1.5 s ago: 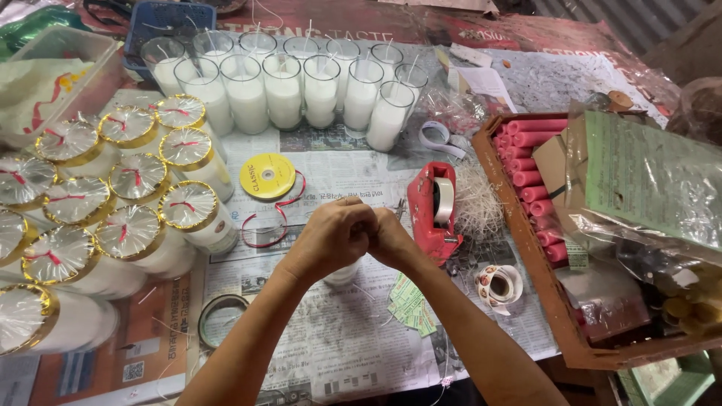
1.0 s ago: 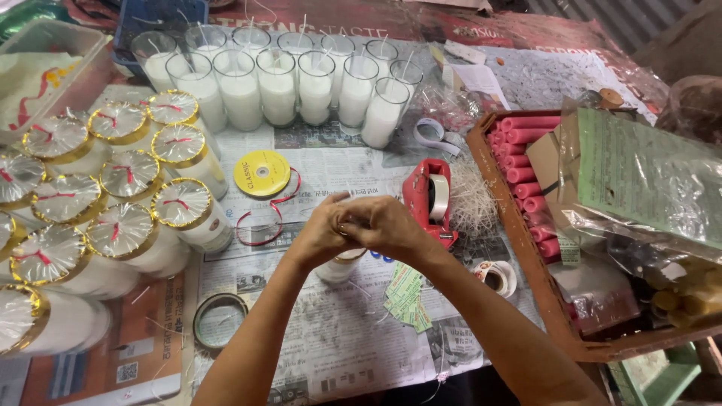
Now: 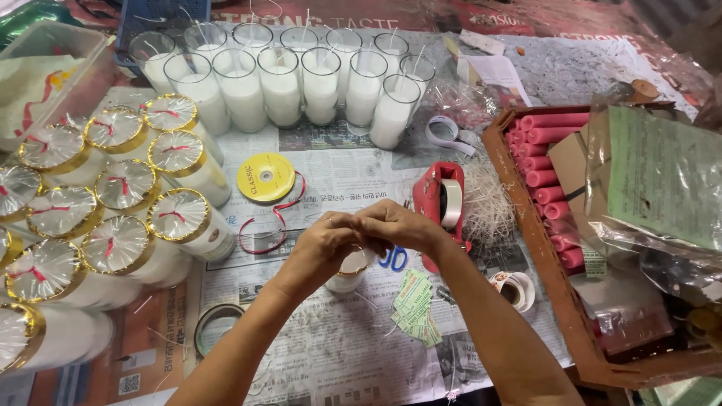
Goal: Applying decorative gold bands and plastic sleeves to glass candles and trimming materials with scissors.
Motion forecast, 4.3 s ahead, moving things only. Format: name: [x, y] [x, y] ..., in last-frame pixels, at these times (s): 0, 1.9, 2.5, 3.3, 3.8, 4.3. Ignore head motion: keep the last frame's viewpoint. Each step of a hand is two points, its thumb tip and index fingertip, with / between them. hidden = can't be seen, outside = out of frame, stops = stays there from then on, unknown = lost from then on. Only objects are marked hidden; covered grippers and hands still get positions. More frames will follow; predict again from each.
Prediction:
glass candle with gold band and plastic sleeve: [349, 267] [401, 284] [329, 233] [480, 388] [346, 270] [359, 268]
left hand: [362, 245]/[359, 248] [432, 282]/[431, 285] [333, 215]/[333, 227] [539, 353]/[543, 346] [348, 245]/[345, 252] [354, 250]/[361, 255]
right hand: [352, 220]/[361, 247] [329, 304]/[322, 292] [360, 251]/[354, 252] [426, 260]/[441, 269] [360, 229]/[353, 234] [371, 216]/[368, 231]

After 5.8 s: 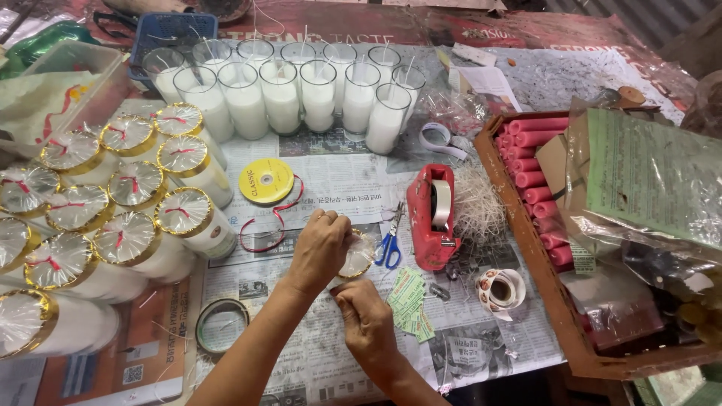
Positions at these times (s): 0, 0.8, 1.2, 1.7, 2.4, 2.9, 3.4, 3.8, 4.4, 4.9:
glass candle with gold band and plastic sleeve: [353, 259] [344, 267] [347, 263] [344, 267] [344, 258] [341, 256] stops
blue-handled scissors: [391, 238] [391, 238] [391, 238] [391, 238] [391, 238] [391, 238] [389, 235] [397, 232] [372, 295] [361, 276]
left hand: [352, 230]/[343, 239] [323, 246]/[327, 246] [326, 241]/[330, 242] [322, 244]/[324, 245] [322, 263]/[323, 269] [335, 273]/[338, 278] [330, 270]/[331, 272] [309, 237]/[310, 243] [322, 248]/[320, 255] [323, 264]/[321, 271]
right hand: [340, 295]/[335, 302] [322, 228]/[325, 232] [326, 225]/[326, 228] [327, 236]/[332, 237] [368, 205]/[370, 212] [344, 194]/[348, 203] [386, 247]/[395, 235] [395, 238]/[404, 230] [396, 310]/[374, 305] [378, 289]/[369, 288]

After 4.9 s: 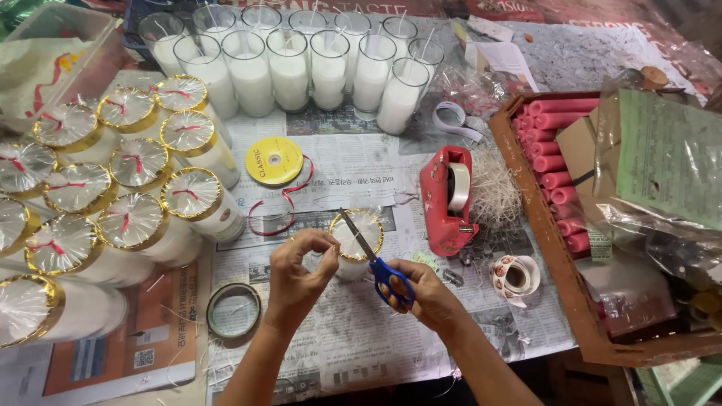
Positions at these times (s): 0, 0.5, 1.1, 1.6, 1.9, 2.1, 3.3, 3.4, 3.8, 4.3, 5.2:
blue-handled scissors: [376, 262] [386, 212] [382, 208] stops
thin red ribbon: [284, 201] [284, 201] [296, 221] [302, 262] [318, 236] [309, 230] [343, 219] [343, 217] [345, 199] stops
left hand: [339, 251]/[338, 258] [254, 274]/[265, 241] [292, 262]/[291, 257] [309, 302]/[308, 296] [344, 285]/[346, 257] [356, 260]/[354, 261] [337, 214]/[338, 217] [337, 206]/[336, 210] [339, 207]/[337, 201] [355, 229]/[353, 232] [355, 226]/[354, 226]
right hand: [393, 275]/[381, 273] [396, 225]/[398, 226] [323, 285]/[310, 277] [342, 299]/[335, 296] [349, 283]/[342, 276] [374, 249]/[370, 252] [356, 218]/[354, 214] [356, 220]/[353, 218] [354, 218]/[352, 219] [358, 221]/[358, 215] [364, 216]/[358, 211]

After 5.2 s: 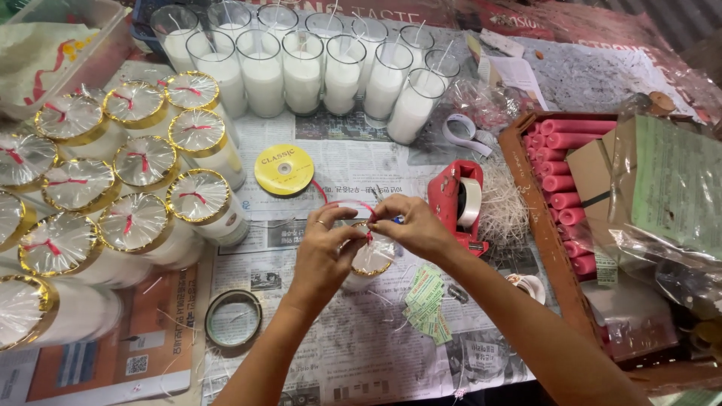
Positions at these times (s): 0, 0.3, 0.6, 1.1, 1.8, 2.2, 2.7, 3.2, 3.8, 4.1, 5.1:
blue-handled scissors: [395, 219] [395, 219] [395, 224] [396, 227] [433, 335] [407, 326] [399, 305] [402, 302] [397, 294] [399, 291] [391, 296]
thin red ribbon: [359, 206] [344, 207] [342, 205] [331, 202] [358, 236] [349, 239] [332, 218] [336, 219] [336, 219] [338, 219] [332, 223]
left hand: [365, 239]/[364, 238] [364, 241]/[361, 251] [362, 250]/[358, 264] [384, 275]/[379, 204] [353, 235]/[349, 236] [345, 236]/[340, 248] [347, 235]/[342, 251] [344, 238]/[342, 252] [342, 236]/[341, 249] [342, 239]/[340, 251] [324, 232]/[325, 241]
right hand: [374, 229]/[368, 223] [365, 216]/[361, 219] [362, 213]/[360, 216] [397, 237]/[403, 227] [426, 330]/[395, 309] [391, 307]/[375, 305] [378, 278]/[364, 279] [375, 277]/[362, 277] [378, 276]/[361, 276] [377, 280]/[365, 284] [381, 289]/[368, 285]

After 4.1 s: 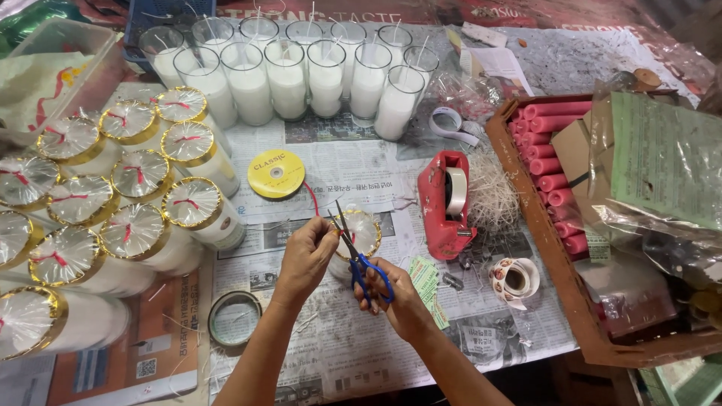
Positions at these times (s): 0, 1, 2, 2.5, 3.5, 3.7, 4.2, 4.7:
blue-handled scissors: [358, 257] [357, 260] [428, 266] [391, 240] [390, 238] [392, 237] [385, 233] [385, 232]
thin red ribbon: [316, 208] [290, 206] stops
left hand: [333, 234]/[332, 245] [316, 228]/[318, 237] [367, 228]/[360, 224] [360, 217]/[361, 217] stops
right hand: [369, 269]/[358, 275] [372, 277]/[361, 276] [441, 292]/[433, 260] [398, 262]/[398, 232] [395, 259]/[394, 231] [400, 256]/[394, 232] [392, 255]/[387, 226] [392, 249]/[385, 227]

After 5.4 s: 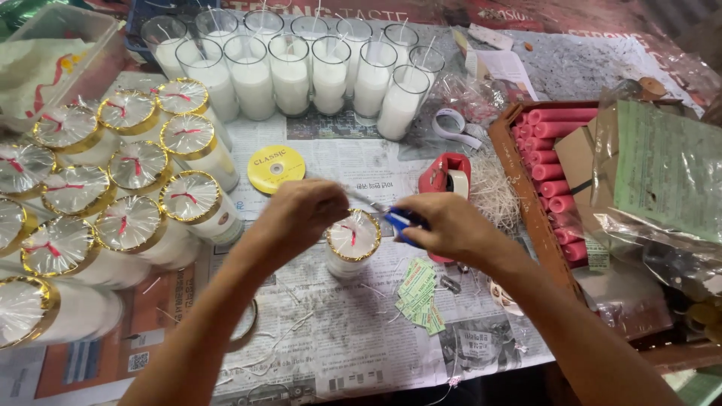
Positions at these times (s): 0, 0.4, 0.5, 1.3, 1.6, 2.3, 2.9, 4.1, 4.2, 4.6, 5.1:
glass candle with gold band and plastic sleeve: [351, 244] [351, 244] [351, 244] [351, 244] [349, 241] [273, 244] [136, 294] [124, 294] stops
blue-handled scissors: [390, 215] [393, 322] [362, 324] [327, 303] stops
plain white glass candle: [402, 104] [402, 104] [402, 104] [402, 104] [402, 104] [402, 104] [402, 104] [406, 100] [404, 101] [397, 127] [371, 225]
left hand: [346, 216]/[343, 211] [106, 375]/[125, 365] unknown
right hand: [405, 235]/[393, 212] [406, 345]/[409, 335] [376, 342]/[383, 334] [341, 306]/[347, 296] [339, 265]/[357, 197] [266, 271]/[264, 199] [110, 336]/[89, 278] [395, 104]/[438, 91] [392, 95]/[437, 82] [383, 134]/[420, 105] [371, 246]/[406, 194]

